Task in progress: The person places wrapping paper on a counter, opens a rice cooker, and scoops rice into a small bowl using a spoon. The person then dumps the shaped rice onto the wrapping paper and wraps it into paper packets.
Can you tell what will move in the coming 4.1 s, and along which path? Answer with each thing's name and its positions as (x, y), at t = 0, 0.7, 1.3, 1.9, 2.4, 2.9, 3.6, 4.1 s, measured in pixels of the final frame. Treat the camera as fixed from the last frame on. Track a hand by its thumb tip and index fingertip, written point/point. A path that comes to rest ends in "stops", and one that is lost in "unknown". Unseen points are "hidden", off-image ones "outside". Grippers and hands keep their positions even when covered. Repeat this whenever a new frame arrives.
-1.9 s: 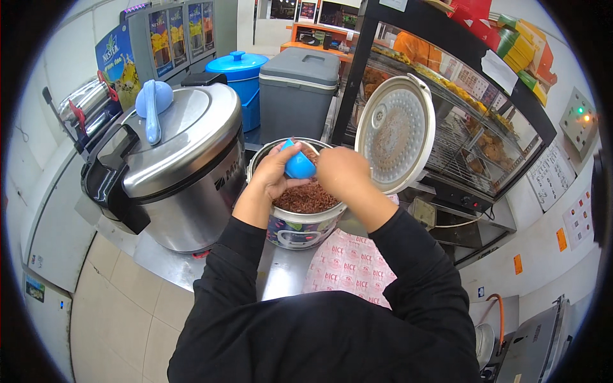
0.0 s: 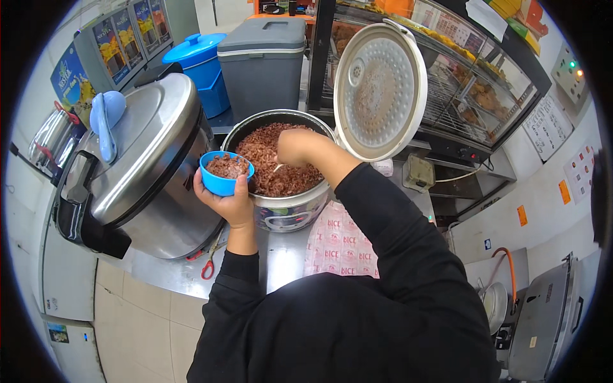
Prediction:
small blue plastic bowl: (226, 173) (270, 133) (260, 140) (218, 160) (218, 182) (238, 149) (260, 130) (254, 128)
white rice spoon: (278, 167) (285, 126) (263, 125) (287, 120) (286, 157) (278, 122) (266, 124) (269, 121)
left hand: (242, 176)/(198, 173) (279, 118)/(252, 115) (243, 132)/(249, 108) (229, 160)/(196, 148) (225, 188)/(193, 186) (251, 142)/(216, 130) (256, 142)/(241, 109) (247, 147)/(228, 107)
right hand: (279, 164)/(293, 160) (303, 147)/(305, 137) (287, 120)/(300, 132) (307, 121)/(310, 122) (297, 152)/(301, 149) (305, 136)/(307, 137) (290, 131)/(297, 141) (290, 128)/(293, 143)

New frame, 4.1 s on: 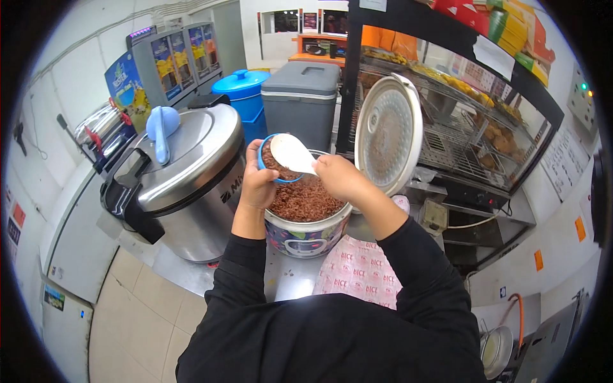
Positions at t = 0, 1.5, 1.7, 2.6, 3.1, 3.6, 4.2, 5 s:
small blue plastic bowl: (282, 160) (375, 286) (390, 284) (430, 270) stops
white rice spoon: (296, 156) (321, 189) stops
pink printed rice wrapping paper: (357, 273) (357, 273) (357, 273) (363, 284) (364, 282) (363, 290) (360, 291) (361, 303)
left hand: (274, 173)/(262, 140) (349, 315)/(347, 281) (325, 335)/(333, 312) (334, 318)/(329, 313) (331, 310)/(328, 304) (331, 297)/(326, 296) (354, 323)/(368, 313) (353, 319)/(361, 314)
right hand: (311, 163)/(313, 176) (398, 275)/(371, 272) (398, 279)/(384, 269) (443, 279)/(442, 279) (394, 325)/(399, 317) (395, 322)/(397, 318) (379, 272)/(384, 264) (382, 318)/(379, 316)

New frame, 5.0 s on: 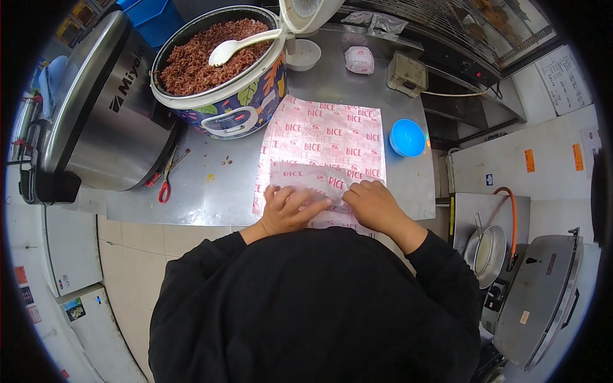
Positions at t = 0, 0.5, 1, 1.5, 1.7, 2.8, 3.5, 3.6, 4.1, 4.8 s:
small blue plastic bowl: (407, 138) (407, 138) (407, 138) (407, 138) (407, 138) (407, 138) (407, 138) (407, 138) (372, 113) (131, 131)
pink printed rice wrapping paper: (323, 186) (324, 190) (325, 184) (323, 185) (326, 173) (333, 77) (327, 58) (323, 53) stops
left hand: (316, 208)/(323, 201) (290, 201)/(300, 191) (301, 167)/(307, 148) (302, 189)/(300, 180) (309, 183)/(311, 168) (304, 214)/(304, 195) (295, 215)/(298, 196) (292, 214)/(301, 197) (294, 178)/(290, 138) (113, 160)/(133, 113)
right hand: (354, 203)/(349, 201) (354, 210)/(350, 202) (352, 186)/(353, 168) (348, 191)/(348, 179) (346, 177)/(343, 169) (331, 78)/(356, 65) (326, 76)/(342, 63) (335, 82)/(350, 68) (388, 123)/(383, 103) (261, 33)/(262, 34)

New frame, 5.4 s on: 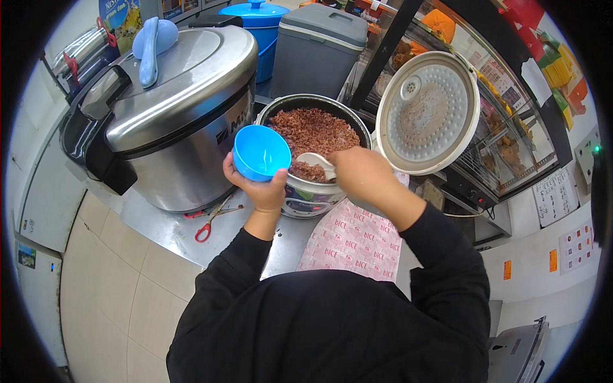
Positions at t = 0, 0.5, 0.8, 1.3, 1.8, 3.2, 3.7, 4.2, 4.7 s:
small blue plastic bowl: (262, 153) (260, 154) (265, 136) (318, 117) (302, 111) (257, 136) (259, 134) (283, 113) (324, 116)
white rice spoon: (319, 165) (315, 162) (321, 156) (327, 108) (315, 107) (301, 157) (299, 155) (335, 140) (334, 114)
left hand: (284, 169)/(225, 155) (280, 166)/(223, 156) (278, 146)/(226, 123) (318, 95)/(305, 97) (292, 92)/(283, 90) (263, 147)/(221, 133) (266, 145)/(221, 133) (305, 121)/(260, 93) (335, 101)/(306, 94)
right hand: (345, 172)/(343, 170) (319, 161)/(325, 167) (332, 157)/(336, 162) (350, 132)/(350, 129) (349, 119)/(345, 116) (307, 159)/(317, 165) (310, 157)/(311, 158) (346, 144)/(348, 148) (338, 143)/(346, 135)

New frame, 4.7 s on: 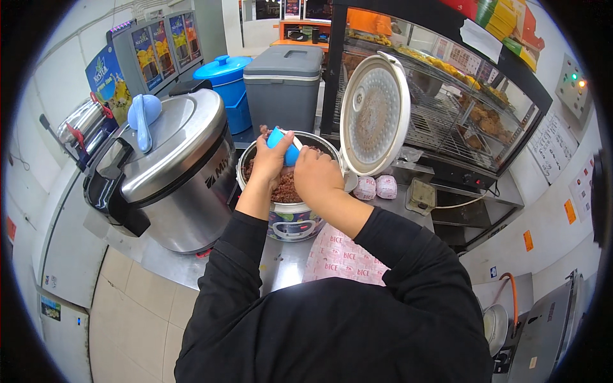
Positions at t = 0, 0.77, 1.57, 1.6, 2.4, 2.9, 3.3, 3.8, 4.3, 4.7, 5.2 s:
small blue plastic bowl: (284, 147) (280, 141) (301, 156) (311, 165) (358, 268) (423, 261) (428, 270) stops
white rice spoon: (297, 143) (285, 131) hidden hidden (303, 168) stops
pink printed rice wrapping paper: (345, 258) (345, 258) (345, 258) (345, 258) (345, 258) (345, 258) (366, 266) (365, 267) (361, 265) (356, 268) (356, 273)
left hand: (291, 132)/(272, 132) (267, 135)/(279, 123) (285, 160)/(284, 144) (300, 176)/(290, 156) (315, 310)/(318, 302) (326, 297)/(329, 289) (333, 301)/(341, 298) (314, 299)/(318, 295) (322, 269)/(318, 271) (344, 299)/(357, 292) (347, 300)/(357, 285)
right hand: (304, 166)/(310, 158) (311, 139)/(317, 144) (332, 144)/(300, 150) (344, 154)/(306, 158) (354, 278)/(361, 259) (428, 265)/(427, 266) (415, 295)/(430, 274) (391, 315)/(390, 309) (386, 286)/(392, 282) (372, 251)/(373, 243) (371, 268)/(371, 265)

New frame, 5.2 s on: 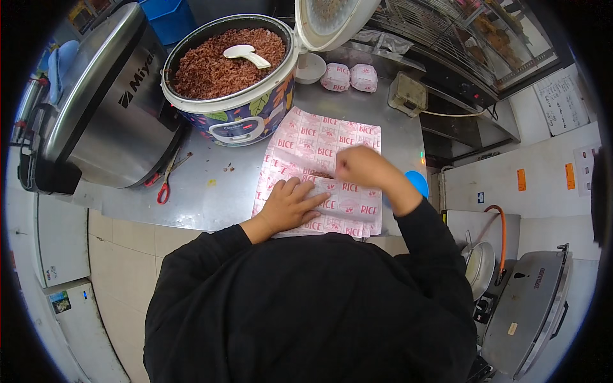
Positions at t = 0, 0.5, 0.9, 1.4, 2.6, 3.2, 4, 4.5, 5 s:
small blue plastic bowl: (417, 184) (417, 184) (417, 184) (417, 184) (417, 184) (417, 184) (417, 184) (417, 184) (403, 165)
pink printed rice wrapping paper: (321, 185) (321, 197) (324, 194) (318, 192) (303, 181) (308, 179) hidden hidden hidden
left hand: (316, 216)/(327, 198) (290, 197)/(293, 192) (285, 193)/(291, 187) (292, 186)/(297, 178) (310, 168)/(312, 164) (290, 162)/(296, 154) (293, 214)/(295, 193) (291, 210)/(295, 193) (305, 185)/(307, 150)
right hand: (344, 176)/(344, 172) (337, 214)/(335, 209) (344, 205)/(338, 191) (342, 191)/(341, 177) (327, 185)/(322, 163) (296, 187)/(327, 149) (337, 57)/(360, 58) (392, 76)/(400, 79) (407, 176)/(404, 153)

